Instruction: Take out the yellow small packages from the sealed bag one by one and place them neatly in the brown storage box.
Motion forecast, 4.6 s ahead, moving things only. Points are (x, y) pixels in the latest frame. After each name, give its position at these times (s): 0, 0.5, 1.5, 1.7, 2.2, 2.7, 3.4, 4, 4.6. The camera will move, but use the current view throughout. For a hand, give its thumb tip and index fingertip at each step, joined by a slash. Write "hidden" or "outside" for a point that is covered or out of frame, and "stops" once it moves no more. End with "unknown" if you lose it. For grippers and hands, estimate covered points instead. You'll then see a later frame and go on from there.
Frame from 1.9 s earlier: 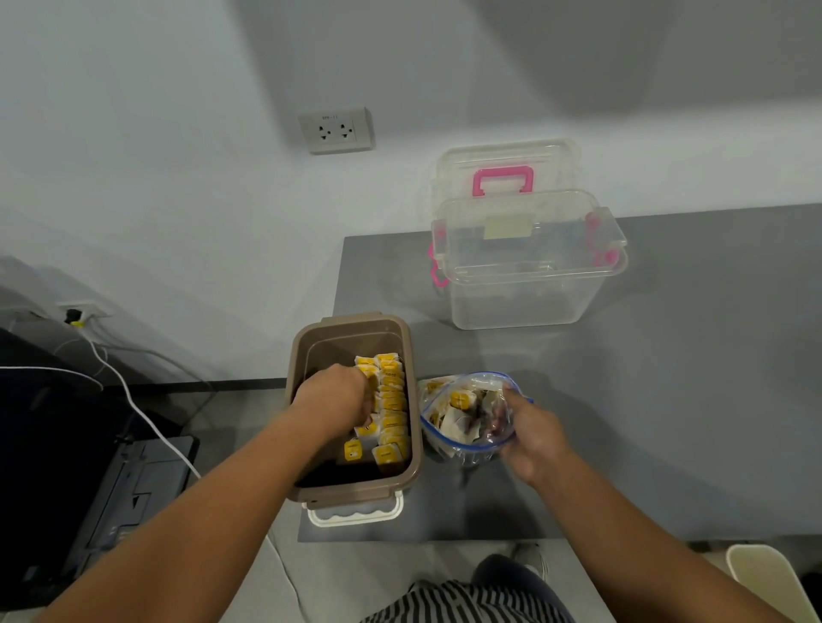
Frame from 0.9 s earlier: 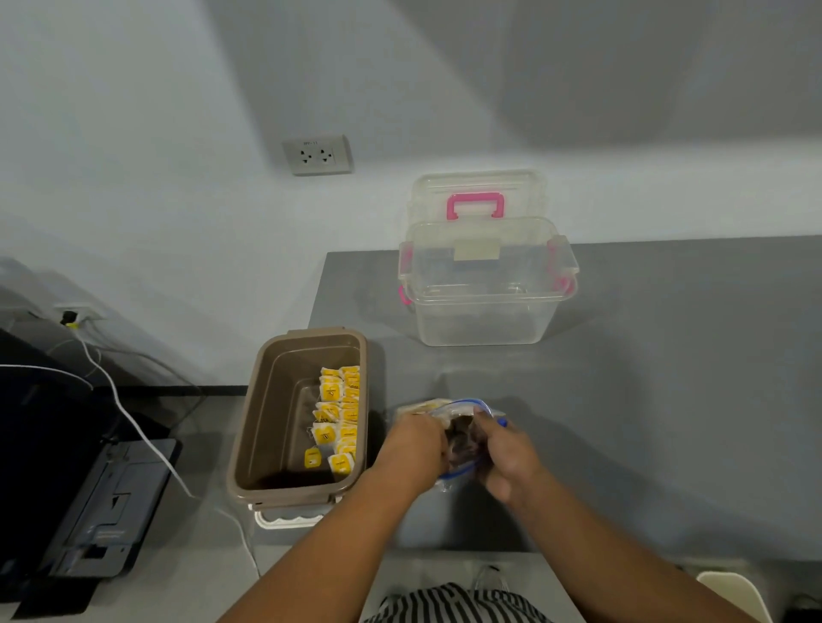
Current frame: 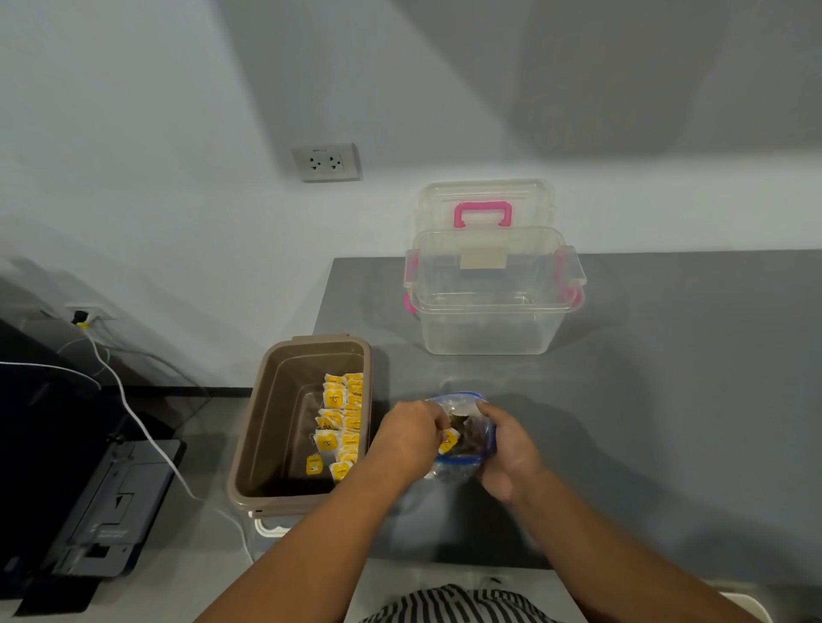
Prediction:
clear zip bag with blue seal: (460, 438) (454, 440) (430, 437) (431, 437) (431, 437) (432, 438) (461, 443) stops
tea bag with yellow tag: (448, 439) (445, 422) (305, 451) (312, 459) (325, 454) (326, 445) stops
tea bag with yellow tag: hidden hidden hidden hidden hidden hidden hidden (468, 435) (437, 405)
left hand: (441, 428)/(447, 423) (432, 411)/(438, 411) (302, 433)/(308, 439) (308, 440)/(313, 446) (324, 433)/(326, 440) (340, 398)/(343, 400) (467, 429)/(464, 428) (458, 443)/(459, 437) (451, 434)/(455, 425)
right hand: (476, 410)/(454, 416) (471, 401)/(460, 417) (464, 403)/(454, 422) (466, 404)/(456, 423) (464, 405)/(453, 424) (461, 405)/(451, 421) (478, 411)/(456, 428) (484, 412)/(473, 424) (482, 410)/(466, 424)

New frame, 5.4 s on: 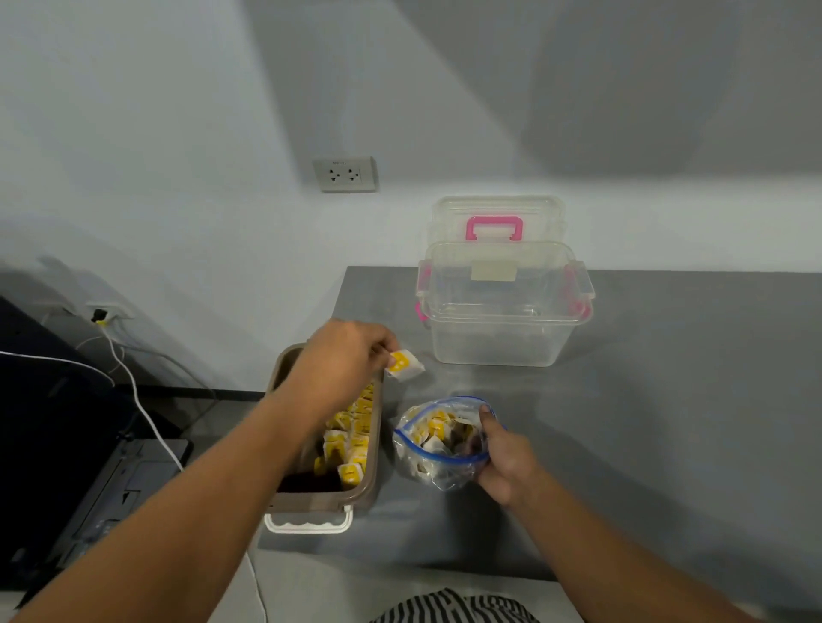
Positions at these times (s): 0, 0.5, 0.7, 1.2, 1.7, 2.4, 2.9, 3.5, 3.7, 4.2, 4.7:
clear zip bag with blue seal: (442, 442) (439, 444) (439, 446) (437, 445) (437, 446) (436, 447) (436, 446) (438, 448) (456, 455) (466, 451) (463, 447)
tea bag with yellow tag: (403, 364) (314, 456) (318, 470) (330, 466) (335, 461) hidden hidden hidden (339, 440) stops
left hand: (387, 356)/(396, 351) (310, 442)/(319, 444) (317, 451)/(319, 463) (329, 446)/(328, 448) (332, 448)/(327, 412) (336, 455)/(332, 440) (330, 455)/(328, 430) (404, 397)/(399, 380) (454, 422)/(458, 415) (446, 437)/(450, 423) (440, 432)/(448, 433)

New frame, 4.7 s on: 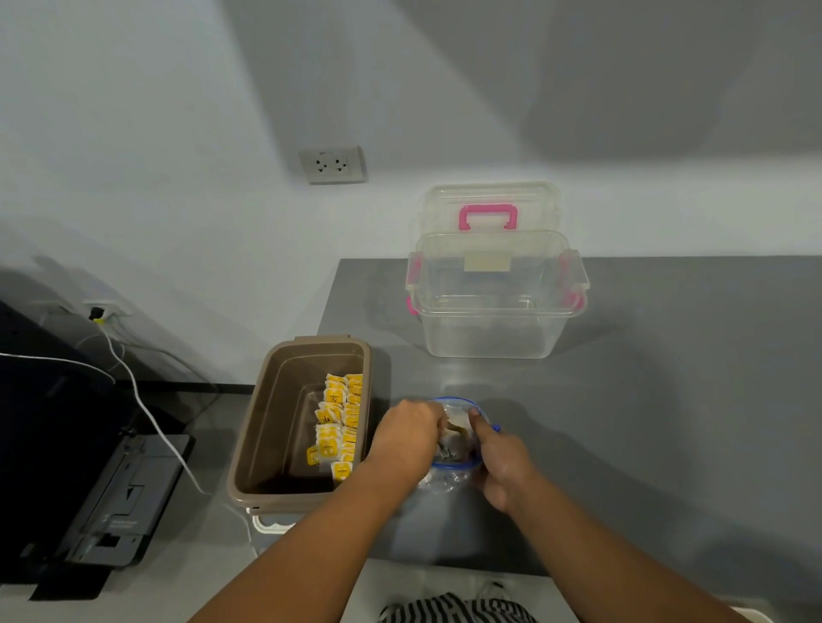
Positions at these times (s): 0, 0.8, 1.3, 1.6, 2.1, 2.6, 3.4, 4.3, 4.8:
clear zip bag with blue seal: (453, 443) (434, 437) (435, 440) (436, 441) (435, 442) (436, 443) (461, 449) (465, 450) (465, 458)
tea bag with yellow tag: (450, 428) (425, 390) (324, 417) (307, 455) (321, 460) stops
left hand: (430, 429)/(438, 430) (410, 387)/(416, 383) (314, 408)/(314, 406) (300, 435)/(311, 441) (316, 439)/(320, 443) (321, 439)/(327, 439) (442, 434)/(450, 419) (445, 431)/(446, 434) (437, 468)/(434, 457)

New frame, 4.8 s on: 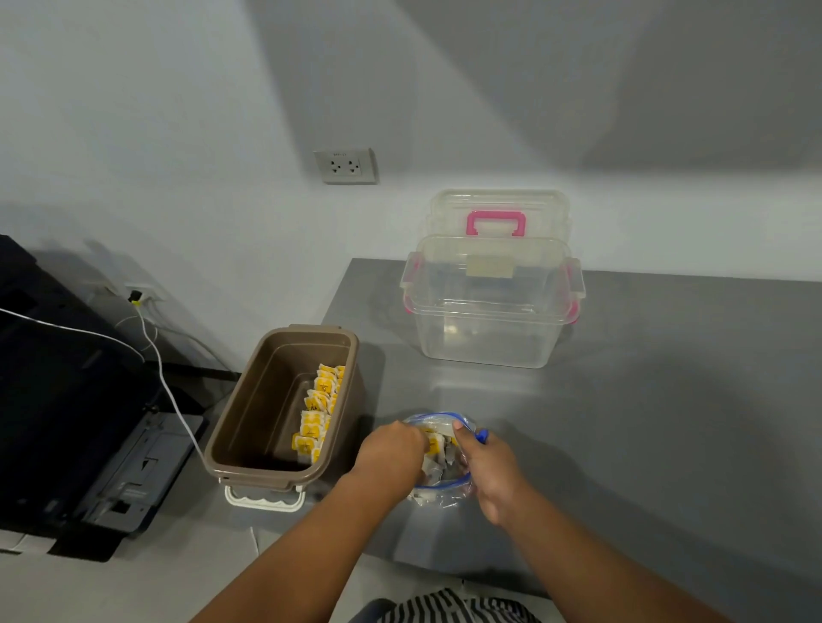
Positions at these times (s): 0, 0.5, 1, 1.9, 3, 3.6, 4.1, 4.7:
clear zip bag with blue seal: (442, 459) (442, 467) (440, 459) (405, 450) (401, 449) (402, 440) (449, 424) (464, 433)
tea bag with yellow tag: hidden (439, 462) (432, 437) (292, 414) (299, 452) hidden hidden (298, 453)
left hand: (413, 465)/(413, 455) (432, 454)/(432, 454) (448, 465)/(442, 432) (297, 409)/(303, 407) (301, 448)/(301, 443) (370, 378)/(372, 365) (431, 398)/(436, 393) (447, 392)/(453, 408)
right hand: (452, 425)/(445, 434) (455, 434)/(445, 441) (454, 425)/(437, 434) (440, 419)/(446, 440) (439, 419)/(439, 440) (440, 408)/(439, 421) (468, 404)/(507, 397) (478, 400)/(467, 423)

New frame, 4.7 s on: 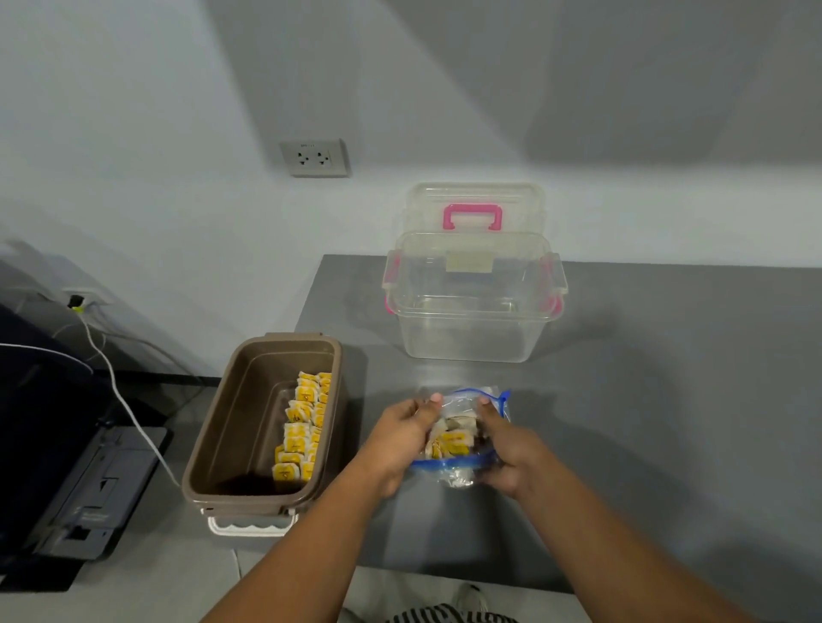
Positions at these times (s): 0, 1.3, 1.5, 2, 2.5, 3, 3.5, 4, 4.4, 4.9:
clear zip bag with blue seal: (457, 435) (440, 439) (439, 437) (443, 438) (440, 438) (437, 437) (424, 438) (406, 428) (393, 427) (390, 424)
tea bag with yellow tag: hidden hidden hidden (436, 432) (431, 420) (427, 418) (423, 415) (327, 369) (272, 466) (274, 474)
left hand: (440, 397)/(446, 412) (403, 413)/(416, 431) (421, 407)/(414, 393) (439, 434)/(437, 426) (434, 419)/(429, 409) (430, 440)/(434, 421) (423, 401)/(423, 402) (319, 361)/(323, 357) (276, 457)/(284, 454) (278, 459)/(284, 467)
right hand: (469, 401)/(458, 424) (459, 419)/(447, 437) (460, 417)/(445, 425) (459, 419)/(441, 428) (459, 419)/(438, 420) (457, 419)/(436, 420) (450, 418)/(432, 421) (432, 415)/(413, 417) (417, 410)/(402, 417) (416, 411)/(397, 416)

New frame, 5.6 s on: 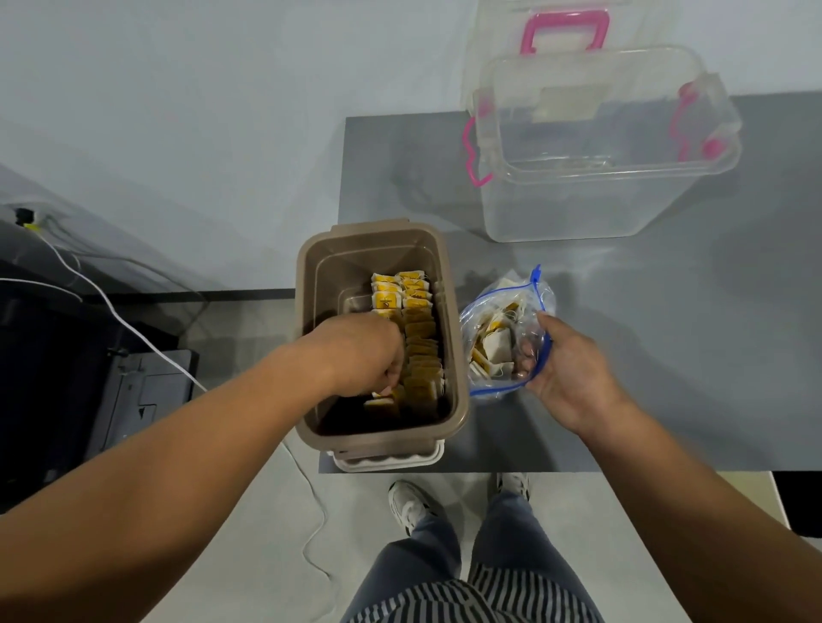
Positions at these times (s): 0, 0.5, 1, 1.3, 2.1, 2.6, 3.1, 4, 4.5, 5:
clear zip bag with blue seal: (505, 334) (521, 349) (549, 352) (546, 352) (539, 344) (533, 338) (536, 337) (520, 321) (512, 320) (508, 321)
tea bag with yellow tag: (380, 406) hidden hidden hidden hidden hidden hidden (394, 418) (394, 418) hidden
tea bag with yellow tag: hidden hidden hidden hidden (554, 318) (559, 297) (546, 299) (412, 260) (399, 354) (418, 401)
left hand: (383, 376)/(390, 390) (521, 318)/(520, 307) (540, 344)/(544, 339) (535, 335)/(532, 341) (550, 312)/(560, 303) (566, 315)/(563, 291) (557, 303)/(558, 285) (397, 230)/(411, 230) (375, 348)/(403, 332) (422, 381)/(428, 371)
right hand: (536, 315)/(511, 327) (553, 326)/(545, 345) (564, 329)/(569, 344) (565, 328)/(571, 346) (567, 317)/(558, 331) (568, 311)/(543, 316) (573, 314)/(547, 316) (554, 298)/(528, 308) (540, 297)/(517, 303) (536, 299)/(513, 305)

